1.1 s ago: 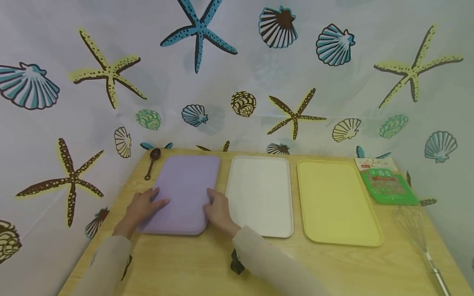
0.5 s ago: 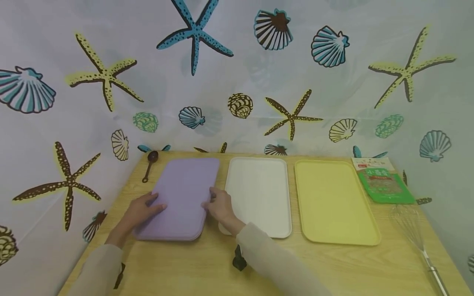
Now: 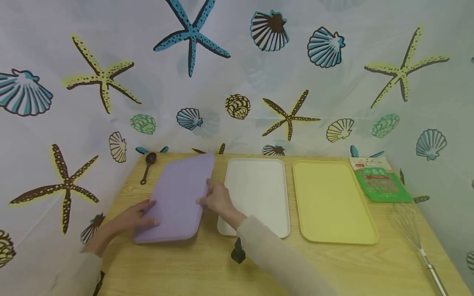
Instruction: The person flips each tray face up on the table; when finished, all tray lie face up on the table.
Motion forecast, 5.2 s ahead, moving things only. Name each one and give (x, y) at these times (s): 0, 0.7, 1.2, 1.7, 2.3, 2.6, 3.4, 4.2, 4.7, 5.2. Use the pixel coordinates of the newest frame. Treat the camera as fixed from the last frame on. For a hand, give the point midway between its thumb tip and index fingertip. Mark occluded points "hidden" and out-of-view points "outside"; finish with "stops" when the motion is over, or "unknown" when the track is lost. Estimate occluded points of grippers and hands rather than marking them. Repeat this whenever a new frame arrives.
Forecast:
purple tray: (176, 198) (181, 194) (182, 193) (185, 188) (188, 181) (187, 187) (183, 187) (173, 187) (169, 189) (168, 189)
left hand: (153, 204) (158, 215) (160, 216) (165, 215) (170, 204) (170, 197) (166, 190) (147, 192) (135, 192) (129, 192)
right hand: (195, 185) (196, 179) (196, 176) (193, 168) (188, 163) (185, 163) (176, 161) (190, 183) (193, 201) (193, 200)

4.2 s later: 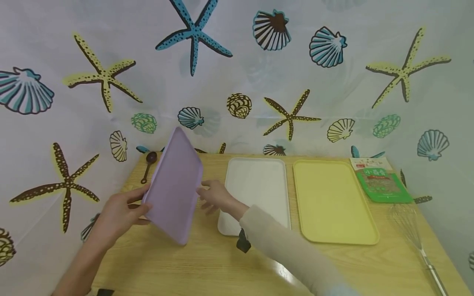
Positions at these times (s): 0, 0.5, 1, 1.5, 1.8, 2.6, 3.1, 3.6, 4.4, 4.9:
purple tray: (174, 186) (170, 188) (169, 188) (170, 192) (169, 189) (170, 196) (172, 194) (175, 193) stops
left hand: (148, 191) (136, 191) (130, 191) (127, 193) (124, 187) (135, 179) (137, 180) (141, 181) (144, 180) (144, 178)
right hand: (191, 182) (194, 200) (194, 199) (197, 196) (198, 194) (199, 193) (200, 188) (200, 187) (202, 191) (204, 185)

